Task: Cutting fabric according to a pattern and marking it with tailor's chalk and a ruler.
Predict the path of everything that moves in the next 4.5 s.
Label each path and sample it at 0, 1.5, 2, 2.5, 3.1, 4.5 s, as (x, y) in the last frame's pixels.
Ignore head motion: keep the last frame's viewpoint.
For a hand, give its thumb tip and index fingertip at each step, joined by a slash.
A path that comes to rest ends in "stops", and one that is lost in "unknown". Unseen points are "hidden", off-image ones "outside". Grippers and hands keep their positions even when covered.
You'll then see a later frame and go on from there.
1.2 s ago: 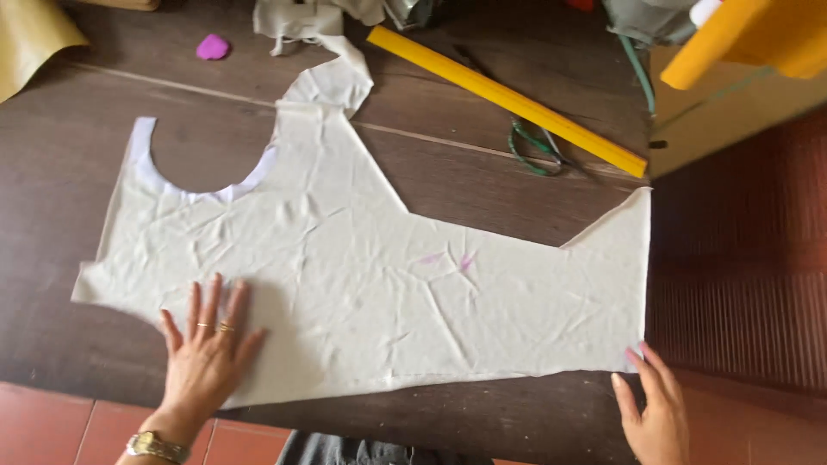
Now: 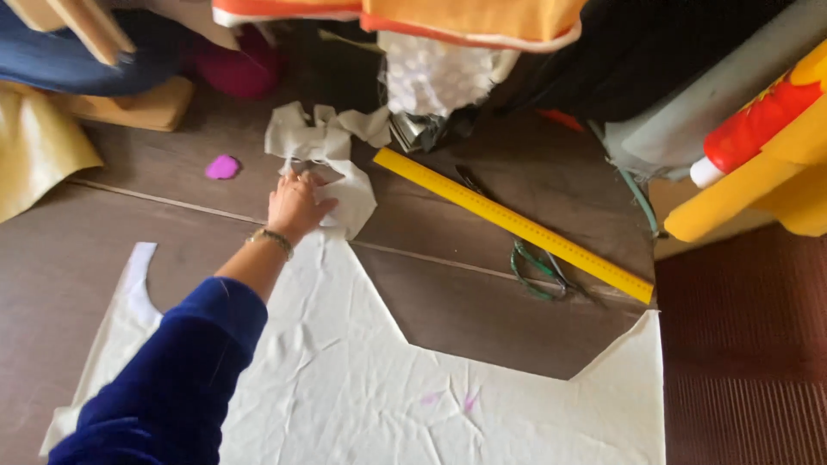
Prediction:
yellow ruler: (513, 223) (511, 213) (490, 204) (499, 211) (500, 206) (590, 246)
white cut fabric piece: (355, 381) (338, 382) stops
green-handled scissors: (523, 249) (523, 249) (523, 249) (530, 233) (535, 221) (566, 240)

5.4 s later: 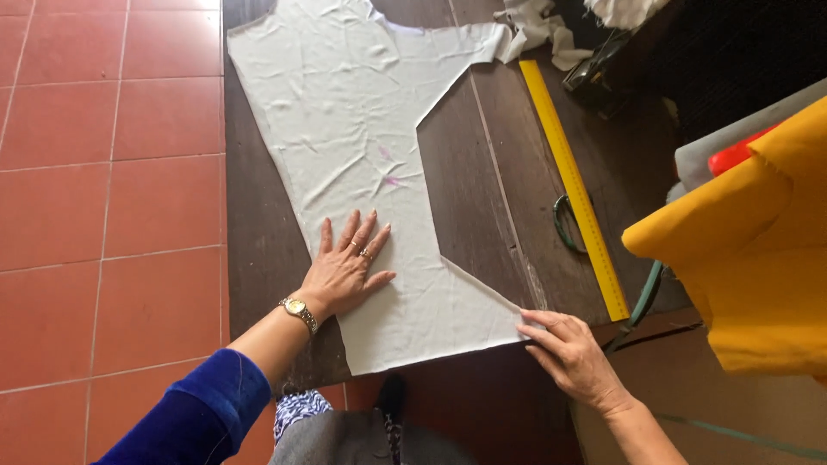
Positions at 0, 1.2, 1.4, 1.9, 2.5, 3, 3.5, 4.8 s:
white cut fabric piece: (355, 149) (353, 152) (351, 154) (353, 156) (354, 155) (354, 152) (354, 152) (372, 140)
left hand: (393, 274)/(389, 226) (394, 280)/(388, 230) (391, 291)/(394, 248) (355, 315)/(355, 263) (350, 321)/(349, 267) (350, 323)/(348, 270) (349, 322)/(347, 267) (25, 197)/(10, 157)
right hand: (530, 349)/(519, 328) (549, 342)/(534, 327) (540, 347)/(524, 333) (541, 349)/(524, 338) (541, 351)/(526, 339) (545, 349)/(529, 337) (546, 348)/(531, 334) (419, 213)/(437, 202)

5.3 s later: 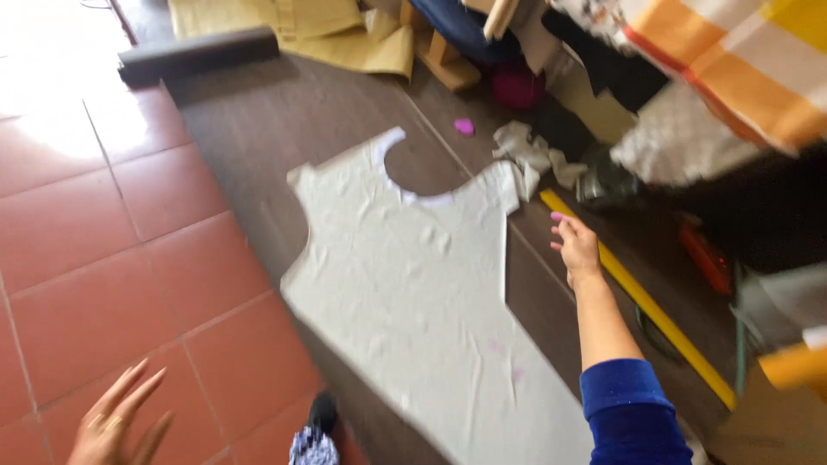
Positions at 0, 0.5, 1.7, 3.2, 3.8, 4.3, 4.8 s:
white cut fabric piece: (433, 316) (419, 322) (429, 300) stops
right hand: (562, 225)/(551, 218) (544, 181)/(534, 180) (608, 460)/(644, 464) (539, 422)/(577, 414) stops

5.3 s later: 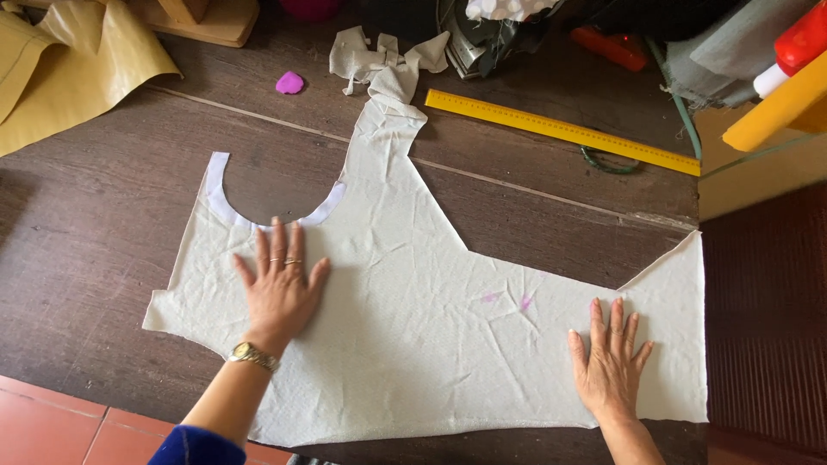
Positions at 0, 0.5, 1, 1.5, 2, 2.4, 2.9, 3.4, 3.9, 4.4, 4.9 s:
yellow ruler: (563, 132) (563, 132) (563, 132) (563, 132) (563, 132) (563, 132) (563, 132) (563, 132) (564, 137) (564, 149) (572, 151)
left hand: (328, 259)/(297, 221) (265, 274)/(225, 243) (355, 350)/(335, 293) (409, 414)/(408, 351) (267, 286)/(227, 249) (267, 286)/(227, 253) (263, 289)/(223, 253) (234, 298)/(212, 267) (278, 114)/(271, 105) (301, 77)/(279, 88) (301, 85)/(286, 83)
right hand: (574, 336)/(597, 301) (575, 336)/(597, 301) (574, 336)/(597, 301) (573, 335)/(596, 300) (572, 335)/(597, 299) (571, 330)/(598, 296) (583, 324)/(607, 290) (576, 167)/(574, 147) (609, 164)/(601, 131) (642, 183)/(634, 152) (666, 191)/(665, 197)

